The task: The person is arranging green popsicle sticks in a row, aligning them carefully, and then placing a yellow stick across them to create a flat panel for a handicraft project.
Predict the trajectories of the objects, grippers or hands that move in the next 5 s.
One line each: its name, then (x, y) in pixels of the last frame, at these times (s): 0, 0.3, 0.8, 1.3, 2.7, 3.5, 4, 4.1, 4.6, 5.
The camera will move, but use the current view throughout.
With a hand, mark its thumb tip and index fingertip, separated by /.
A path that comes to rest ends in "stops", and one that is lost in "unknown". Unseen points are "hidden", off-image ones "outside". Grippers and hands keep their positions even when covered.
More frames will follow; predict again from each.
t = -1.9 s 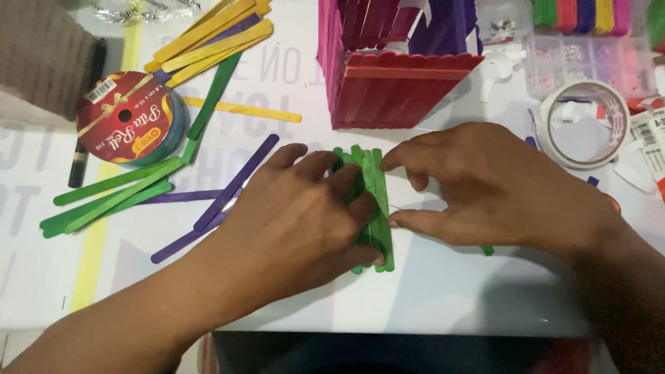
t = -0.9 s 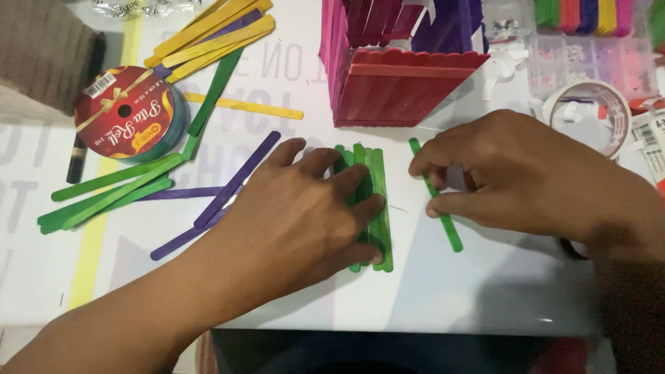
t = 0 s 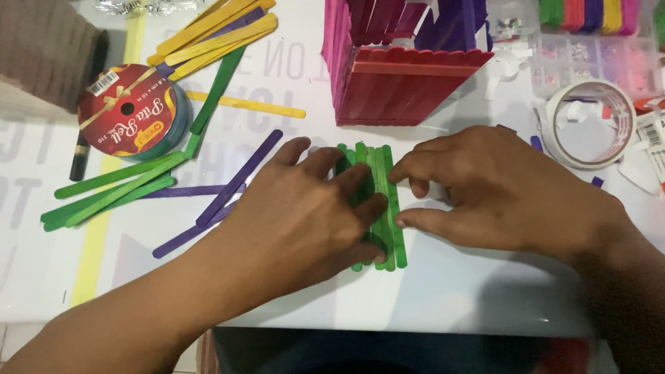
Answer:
light green popsicle stick: (125, 190) (125, 190) (121, 183) (118, 177) (370, 222) (430, 184) (431, 234) (431, 234) (455, 229) (476, 216)
green popsicle stick: hidden hidden hidden hidden hidden hidden (439, 229) (439, 229) (438, 234) (459, 193)
green popsicle stick: hidden hidden hidden hidden hidden hidden hidden (342, 193) (334, 164) (329, 160)
light green popsicle stick: (117, 175) (117, 175) (113, 176) (110, 177) (362, 238) (397, 224) (363, 194) (358, 170) (353, 127) (350, 122)
purple popsicle stick: (189, 191) (189, 191) (189, 191) (180, 182) (155, 168) stops
left hand: (381, 256)/(361, 207) (380, 258)/(363, 208) (171, 86)/(159, 90) (121, 201)/(104, 183) (367, 260)/(356, 252) (413, 224)/(383, 228) (359, 225)/(349, 222) (358, 205)/(337, 193) (353, 169)/(339, 164) (348, 161)/(334, 158)
right hand: (407, 218)/(414, 197) (404, 218)/(421, 201) (431, 208)/(436, 204) (431, 220)/(435, 210) (383, 236)/(383, 185) (439, 195)/(429, 115) (440, 188)/(424, 157) (453, 209)/(444, 176) (473, 232)/(495, 228) (476, 214)/(492, 220)

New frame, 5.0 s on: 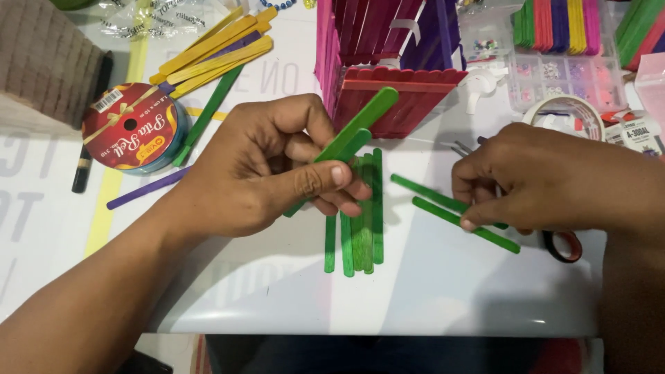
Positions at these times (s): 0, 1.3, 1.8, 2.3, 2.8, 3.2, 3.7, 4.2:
green popsicle stick: (378, 207) (365, 205) stops
light green popsicle stick: (465, 224) (420, 215) (381, 217) (381, 215) (377, 216) (377, 216) (381, 211) (374, 215)
green popsicle stick: (449, 203) (413, 205) (401, 192) (419, 214) (405, 221) (390, 222) stops
light green popsicle stick: (348, 139) (332, 228) (332, 227) (332, 227) (331, 229) (330, 229) (342, 242) (341, 245)
left hand: (346, 174)/(333, 171) (344, 247)/(360, 212) (333, 238)/(365, 209) (329, 238)/(363, 210) (328, 238)/(361, 209) (328, 241)/(361, 210) (349, 258)/(376, 222) (341, 260)/(369, 226)
right hand: (466, 222)/(481, 228) (420, 225)/(458, 229) (391, 219)/(433, 215) (426, 230)/(384, 208) (414, 224)/(401, 201) (399, 241)/(380, 196) (398, 237)/(404, 206) (397, 233)/(379, 201)

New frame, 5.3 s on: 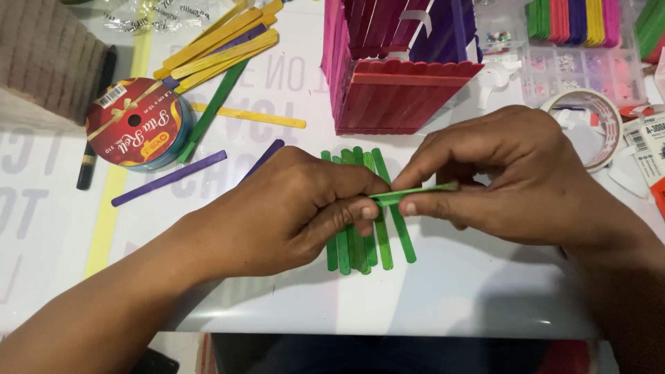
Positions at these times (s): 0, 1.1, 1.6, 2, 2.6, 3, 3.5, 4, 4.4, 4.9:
black and red scissors: hidden hidden hidden hidden hidden (553, 204) (535, 187) (530, 210) (545, 212) hidden
green popsicle stick: (400, 196) (409, 216) (401, 235) (394, 217) (377, 207) (378, 227) (392, 203) (376, 191) (396, 200) (410, 215)
light green popsicle stick: (400, 192) (264, 166) hidden hidden hidden (258, 160) stops
left hand: (373, 206)/(385, 213) (275, 195)/(232, 171) (334, 208)/(301, 186) (373, 230)/(382, 208) (377, 221)/(398, 190) (380, 263)/(434, 195) (362, 266)/(432, 148) (360, 246)/(424, 129) (381, 271)/(422, 158) (407, 264)/(418, 166)
right hand: (398, 211)/(397, 186) (436, 198)/(440, 200) (435, 222)/(407, 200) (431, 235)/(418, 225) (430, 209)/(421, 196) (450, 144)/(466, 115) (574, 229)/(569, 186) (585, 233)/(561, 191) (436, 246)/(429, 186) (416, 243)/(426, 247)

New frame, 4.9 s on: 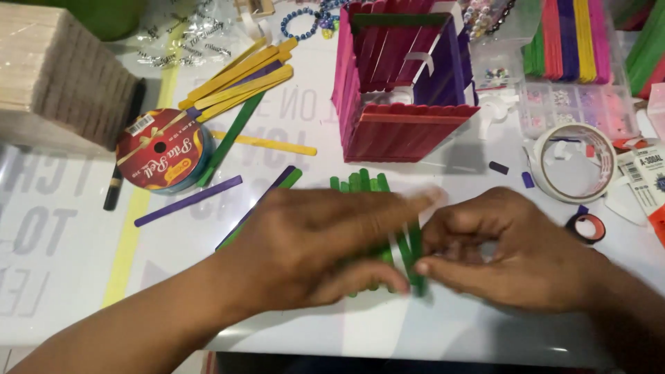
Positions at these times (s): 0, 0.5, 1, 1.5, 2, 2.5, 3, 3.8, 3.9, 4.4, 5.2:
green popsicle stick: (399, 232) (399, 232) (396, 235) (398, 239) (395, 240) (397, 240) (392, 243) (391, 244) (391, 245) (394, 244) (396, 237)
green popsicle stick: (415, 244) (439, 241) (423, 255) (411, 254) (405, 250) (406, 250) (403, 253) (401, 250) (401, 248) (403, 246) (405, 240)
left hand: (412, 295)/(422, 206) (380, 292)/(393, 236) (376, 281)/(390, 228) (378, 298)/(386, 236) (376, 303)/(383, 242) (382, 284)/(357, 212) (377, 320)/(385, 239) (377, 323)/(387, 238) (378, 323)/(386, 240) (378, 315)/(390, 238) (381, 282)/(347, 219)
right hand: (420, 272)/(430, 276) (438, 247)/(426, 233) (431, 258)/(412, 225) (417, 257)/(398, 215) (410, 258)/(388, 213) (413, 259)/(400, 210) (412, 259)/(400, 212) (407, 256)/(400, 206) (404, 257)/(398, 205) (408, 254)/(398, 204) (388, 278)/(386, 247)

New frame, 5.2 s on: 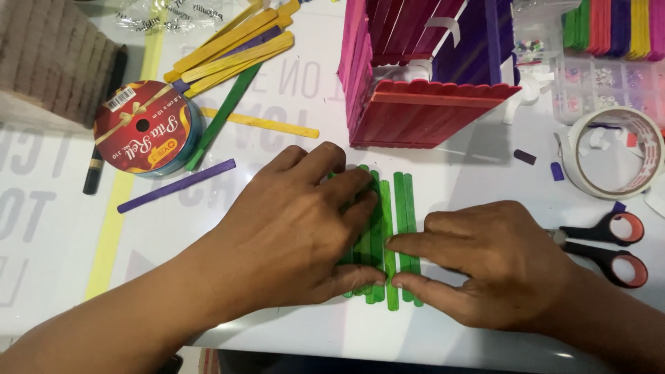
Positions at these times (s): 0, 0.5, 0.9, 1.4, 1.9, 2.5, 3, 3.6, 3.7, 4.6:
green popsicle stick: (376, 234) (376, 234) (376, 234) (376, 234) (376, 234) (383, 238) (388, 235) stops
light green popsicle stick: (389, 245) (389, 237) (391, 238) (390, 237) (390, 238) (395, 233) (399, 230) stops
left hand: (385, 282)/(350, 211) (391, 283)/(355, 214) (398, 298)/(382, 212) (390, 298)/(369, 225) (375, 282)/(350, 201) (377, 288)/(345, 213) (375, 285)/(342, 214) (377, 287)/(343, 224) (375, 285)/(357, 217) (371, 284)/(393, 216)
right hand: (393, 277)/(393, 245) (394, 270)/(393, 238) (420, 241)/(414, 204) (409, 258)/(402, 220) (404, 250)/(400, 229) (403, 261)/(390, 243) (403, 267)/(388, 251) (400, 264)/(388, 248) (402, 265)/(389, 247) (419, 254)/(406, 231)

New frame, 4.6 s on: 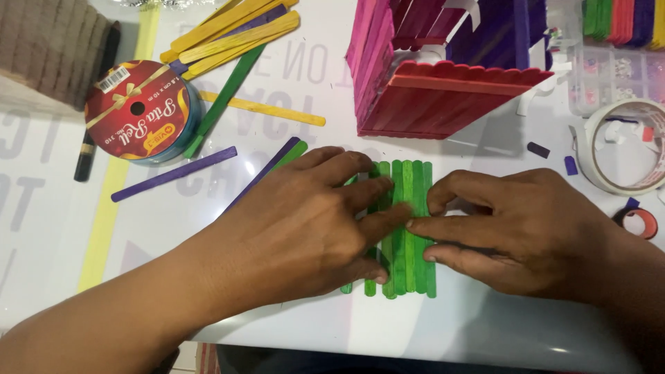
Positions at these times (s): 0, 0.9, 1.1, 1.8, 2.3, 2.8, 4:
pink, red and purple popsicle stick box: (444, 60) (444, 60) (444, 60) (438, 14) (442, 8) stops
light green popsicle stick: (371, 231) (370, 219) stops
left hand: (377, 279)/(402, 210) (415, 266)/(399, 191) (387, 156)/(329, 103) (375, 108)/(340, 102) (369, 101)/(330, 70) (333, 276)/(366, 211) (350, 250)/(352, 226)
right hand: (428, 249)/(414, 226) (446, 232)/(449, 208) (470, 149)/(494, 126) (441, 120)/(449, 104) (459, 121)/(469, 107) (423, 240)/(412, 225) (418, 241)/(406, 228)

